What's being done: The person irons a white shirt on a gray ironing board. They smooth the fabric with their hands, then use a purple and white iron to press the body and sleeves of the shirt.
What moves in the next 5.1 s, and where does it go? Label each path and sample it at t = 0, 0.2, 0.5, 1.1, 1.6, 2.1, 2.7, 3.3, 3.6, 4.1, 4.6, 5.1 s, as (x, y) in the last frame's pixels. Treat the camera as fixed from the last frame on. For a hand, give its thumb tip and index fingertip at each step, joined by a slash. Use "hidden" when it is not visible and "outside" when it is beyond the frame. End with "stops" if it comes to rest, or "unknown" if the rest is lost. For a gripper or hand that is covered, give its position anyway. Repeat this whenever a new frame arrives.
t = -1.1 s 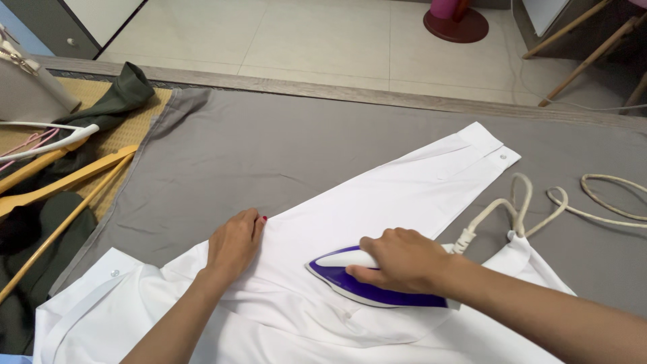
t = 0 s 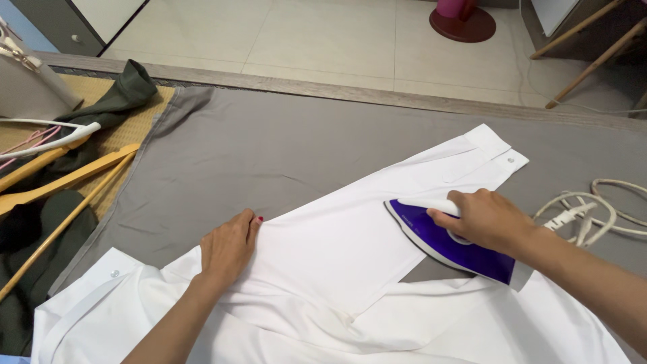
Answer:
purple and white iron: (460, 241) (463, 238) (438, 224) (422, 219) (360, 241) (336, 240) (327, 242) (363, 226) (392, 214) (424, 210) (431, 235) (431, 225)
left hand: (259, 219)/(249, 228) (266, 216)/(257, 228) (289, 208)/(280, 218) (285, 211)/(275, 221) (265, 217)/(258, 229) (251, 226)/(240, 237) (249, 227)/(238, 237) (246, 223)/(236, 233) (247, 221)/(236, 233) (248, 221)/(237, 234) (248, 221)/(238, 233) (264, 218)/(258, 228)
right hand: (429, 214)/(457, 218) (432, 210)/(458, 217) (412, 197)/(438, 203) (395, 194)/(421, 197) (330, 227)/(359, 220) (304, 227)/(332, 219) (291, 229)/(323, 221) (329, 208)/(358, 202) (362, 192)/(389, 192) (397, 182)/(423, 175) (400, 210)/(429, 214) (403, 199)/(434, 205)

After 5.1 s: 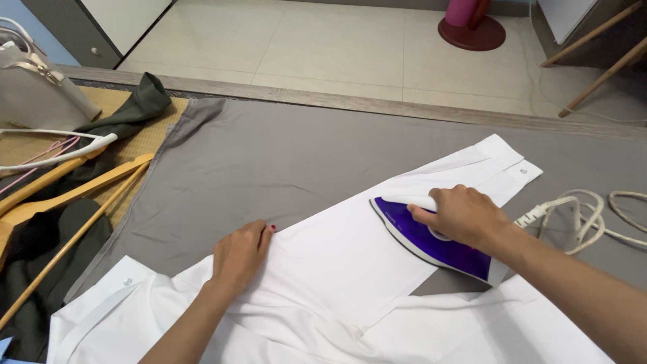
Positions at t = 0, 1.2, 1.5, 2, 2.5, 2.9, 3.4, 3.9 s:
purple and white iron: (439, 237) (455, 240) (467, 257) (462, 226) (462, 225) (476, 242) (476, 218) (477, 241)
left hand: (269, 227)/(262, 237) (263, 238)/(256, 241) (271, 233)/(265, 239) (298, 219)/(290, 226) (299, 214)/(291, 219) (297, 214)/(288, 218) (298, 216)/(288, 219) (300, 218)/(287, 227)
right hand: (410, 209)/(441, 216) (427, 212)/(455, 216) (440, 225)/(470, 234) (438, 191)/(469, 207) (441, 189)/(469, 202) (455, 205)/(483, 225) (454, 182)/(482, 203) (456, 208)/(482, 216)

